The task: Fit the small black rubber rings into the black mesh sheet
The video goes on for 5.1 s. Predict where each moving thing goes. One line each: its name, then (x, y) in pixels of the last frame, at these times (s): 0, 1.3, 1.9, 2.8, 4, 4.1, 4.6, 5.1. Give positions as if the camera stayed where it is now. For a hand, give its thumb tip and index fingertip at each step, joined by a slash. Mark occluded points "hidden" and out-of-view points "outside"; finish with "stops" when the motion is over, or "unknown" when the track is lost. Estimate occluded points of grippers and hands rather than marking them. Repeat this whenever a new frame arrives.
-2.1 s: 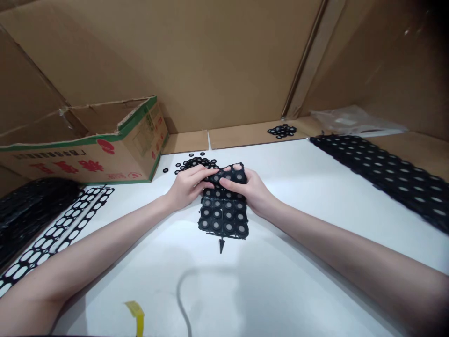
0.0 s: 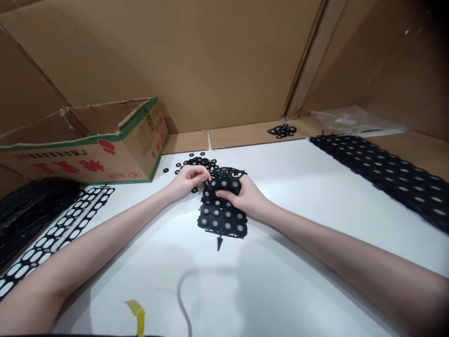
left hand: (213, 174)/(209, 181) (216, 182)/(221, 178) (208, 167)/(210, 170) (223, 185)/(232, 177) (227, 184)/(234, 178) (225, 181)/(232, 179) (215, 162)/(217, 170) (199, 164)/(203, 160)
right hand: (217, 191)/(215, 188) (216, 187)/(216, 184) (215, 189)/(214, 184) (216, 186)/(218, 189) (220, 185)/(217, 193) (220, 186)/(220, 196) (217, 189)/(212, 197) (222, 176)/(217, 178)

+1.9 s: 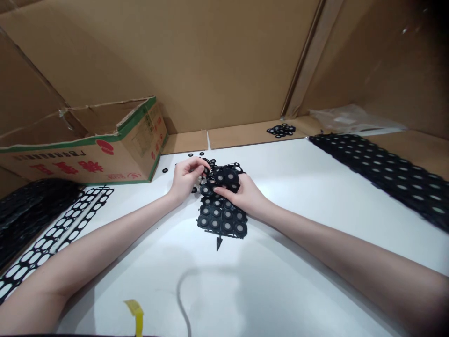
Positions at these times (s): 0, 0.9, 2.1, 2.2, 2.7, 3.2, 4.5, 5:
left hand: (207, 167)/(209, 170) (222, 185)/(231, 177) (226, 184)/(233, 178) (225, 181)/(231, 178) (214, 162)/(216, 170) (198, 164)/(202, 160) (212, 184)/(215, 174) (200, 180)/(217, 174)
right hand: (215, 189)/(214, 184) (215, 186)/(217, 189) (219, 185)/(217, 193) (219, 186)/(219, 196) (216, 189)/(211, 197) (221, 176)/(216, 177) (217, 187)/(222, 178) (216, 187)/(220, 177)

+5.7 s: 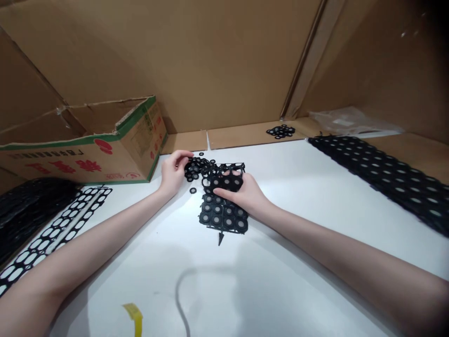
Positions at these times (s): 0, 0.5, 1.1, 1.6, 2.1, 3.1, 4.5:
left hand: (187, 158)/(192, 156) (215, 185)/(220, 178) (216, 182)/(220, 175) (212, 177)/(218, 177) (212, 177)/(217, 184) (222, 185)/(230, 176) (203, 163)/(211, 156)
right hand: (215, 190)/(220, 181) (216, 190)/(219, 182) (216, 185)/(218, 182) (215, 188)/(218, 184) (215, 190)/(219, 190) (214, 190)/(218, 188) (216, 181)/(212, 181)

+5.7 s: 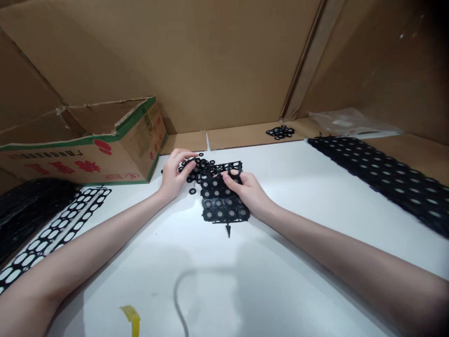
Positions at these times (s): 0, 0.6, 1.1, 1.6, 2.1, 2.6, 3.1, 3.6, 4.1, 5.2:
left hand: (195, 163)/(199, 159) (213, 189)/(217, 175) (213, 186)/(215, 174) (210, 180)/(214, 184) (197, 160)/(200, 170) (191, 162)/(194, 153) (216, 182)/(220, 177) (210, 177)/(216, 173) (190, 160)/(194, 160) (200, 157)/(202, 168)
right hand: (221, 174)/(216, 180) (223, 171)/(225, 179) (213, 195)/(217, 185) (211, 192)/(220, 185) (211, 193)/(218, 185) (213, 188)/(221, 179) (215, 187)/(221, 158) (215, 189)/(217, 160) stops

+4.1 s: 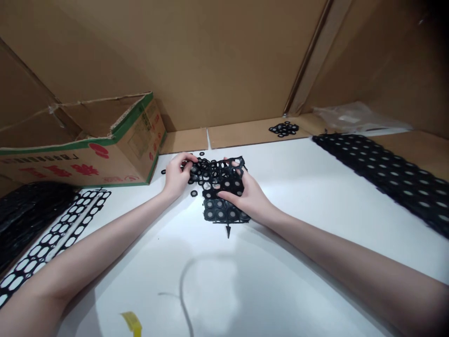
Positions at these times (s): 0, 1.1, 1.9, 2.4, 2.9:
left hand: (191, 162)/(195, 161) (202, 160)/(204, 171) (219, 186)/(219, 168) (198, 162)/(198, 159) (225, 189)/(233, 180)
right hand: (218, 190)/(221, 158) (220, 192)/(219, 159) (221, 188)/(220, 161) (221, 188)/(221, 161) (217, 191)/(221, 191)

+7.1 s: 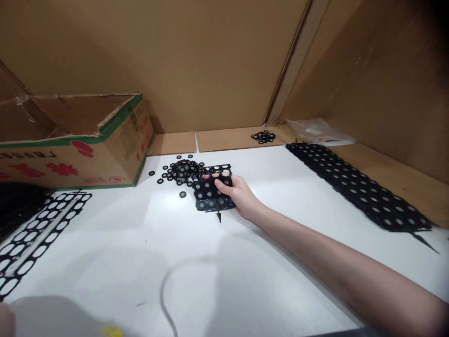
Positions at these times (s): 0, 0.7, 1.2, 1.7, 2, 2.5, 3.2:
right hand: (213, 181)/(205, 177) (212, 181)/(206, 178) (217, 175)/(213, 171) (205, 192)/(210, 179) (205, 192)/(209, 179) (203, 194)/(206, 180) (206, 192)/(209, 177)

